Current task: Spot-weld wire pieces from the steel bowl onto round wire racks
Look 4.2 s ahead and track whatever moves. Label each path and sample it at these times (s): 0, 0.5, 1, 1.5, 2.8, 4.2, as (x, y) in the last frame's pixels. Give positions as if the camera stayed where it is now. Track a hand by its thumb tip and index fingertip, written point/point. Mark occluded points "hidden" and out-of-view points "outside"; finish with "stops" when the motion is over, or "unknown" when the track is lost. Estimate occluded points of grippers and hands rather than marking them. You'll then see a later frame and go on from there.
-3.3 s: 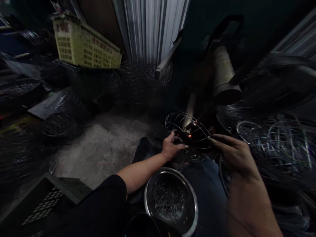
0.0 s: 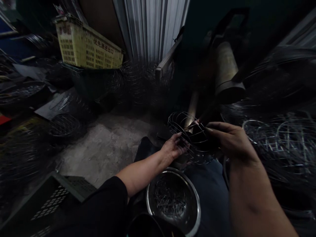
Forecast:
right hand: (203, 128)/(207, 125) (217, 158)/(217, 151) (217, 152)/(221, 147) (215, 140)/(218, 136) (206, 129)/(208, 127) (208, 131)/(211, 128)

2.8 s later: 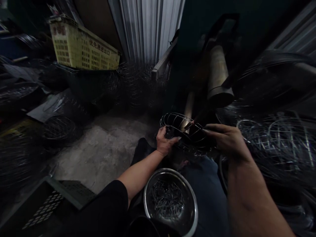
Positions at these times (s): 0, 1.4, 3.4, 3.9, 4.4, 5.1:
round wire rack: hidden hidden hidden (313, 151) outside (199, 142)
left hand: (181, 138)/(171, 128) (181, 138)/(175, 135) unknown
right hand: (202, 130)/(204, 128) (204, 132)/(206, 128) (163, 196)/(162, 190) outside outside (205, 161)/(209, 159)

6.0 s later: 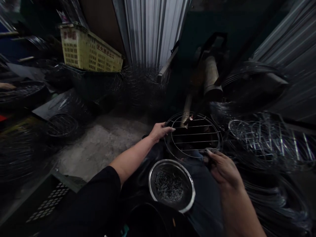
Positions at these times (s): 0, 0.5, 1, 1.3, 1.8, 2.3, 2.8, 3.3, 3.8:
round wire rack: (195, 136) (196, 138) (193, 121) (192, 118) (187, 113) (190, 116) (190, 115) stops
short bent wire piece: hidden hidden hidden hidden hidden hidden hidden (184, 186) (202, 138)
left hand: (175, 129)/(172, 128) (174, 126)/(171, 128) (176, 116)/(171, 118) (177, 116)/(171, 116) (172, 114)/(166, 116) (173, 117)/(168, 117) (174, 116)/(168, 115) (174, 117)/(168, 116) (173, 114)/(167, 113)
right hand: (204, 150)/(204, 151) (209, 155)/(208, 157) (206, 129)/(209, 130) (206, 139)/(208, 138) (164, 173)/(158, 170) (177, 172)/(177, 170) (214, 189)/(209, 190) (189, 190)/(183, 189) (202, 144)/(203, 142)

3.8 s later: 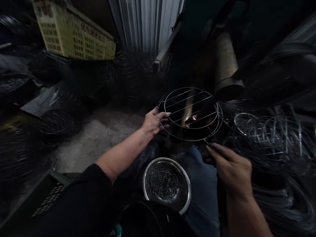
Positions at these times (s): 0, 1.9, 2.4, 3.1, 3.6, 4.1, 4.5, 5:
round wire rack: (190, 113) (190, 109) (192, 111) (193, 114) (192, 112) (189, 111) (189, 113) (189, 105)
short bent wire piece: hidden hidden hidden (207, 197) (204, 175) (202, 153) (199, 135) (187, 125)
left hand: (172, 113)/(165, 111) (171, 102)/(166, 103) unknown
right hand: (206, 149)/(206, 145) (196, 133)/(196, 131) (164, 175)/(160, 177) (218, 205)/(216, 205) (221, 192)/(214, 189) (222, 184)/(214, 188) (202, 138)/(199, 135) (188, 127)/(191, 126)

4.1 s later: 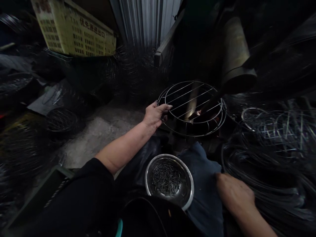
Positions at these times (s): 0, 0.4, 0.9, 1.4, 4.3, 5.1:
short bent wire piece: (205, 150) (203, 131) (189, 121) (191, 124) hidden hidden
short bent wire piece: hidden hidden hidden hidden (207, 189) (189, 122)
left hand: (172, 106)/(164, 105) (174, 107)/(165, 105) (174, 102)/(165, 100) (174, 103)/(166, 101) (173, 92)/(168, 88) (173, 102)/(166, 98)
right hand: (226, 181)/(218, 185) (205, 134)/(202, 131) (191, 123)/(194, 122) (193, 126)/(195, 125) (212, 195)/(209, 188) (190, 124)/(189, 122)

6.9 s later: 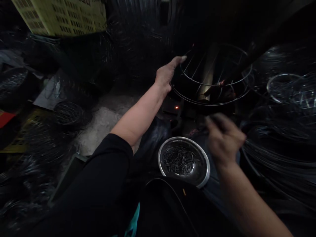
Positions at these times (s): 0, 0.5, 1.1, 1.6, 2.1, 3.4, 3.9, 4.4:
left hand: (182, 55)/(183, 59) (180, 71)/(172, 69) (185, 74)/(175, 71) (183, 71)/(171, 62) (185, 70)/(176, 62) (187, 70)/(178, 69) unknown
right hand: (200, 120)/(199, 117) (183, 148)/(177, 147) (219, 97)/(218, 97) (216, 94)/(218, 95) (217, 96)/(219, 97) (214, 98)/(213, 98) (184, 142)/(179, 140) (179, 154)/(173, 153)

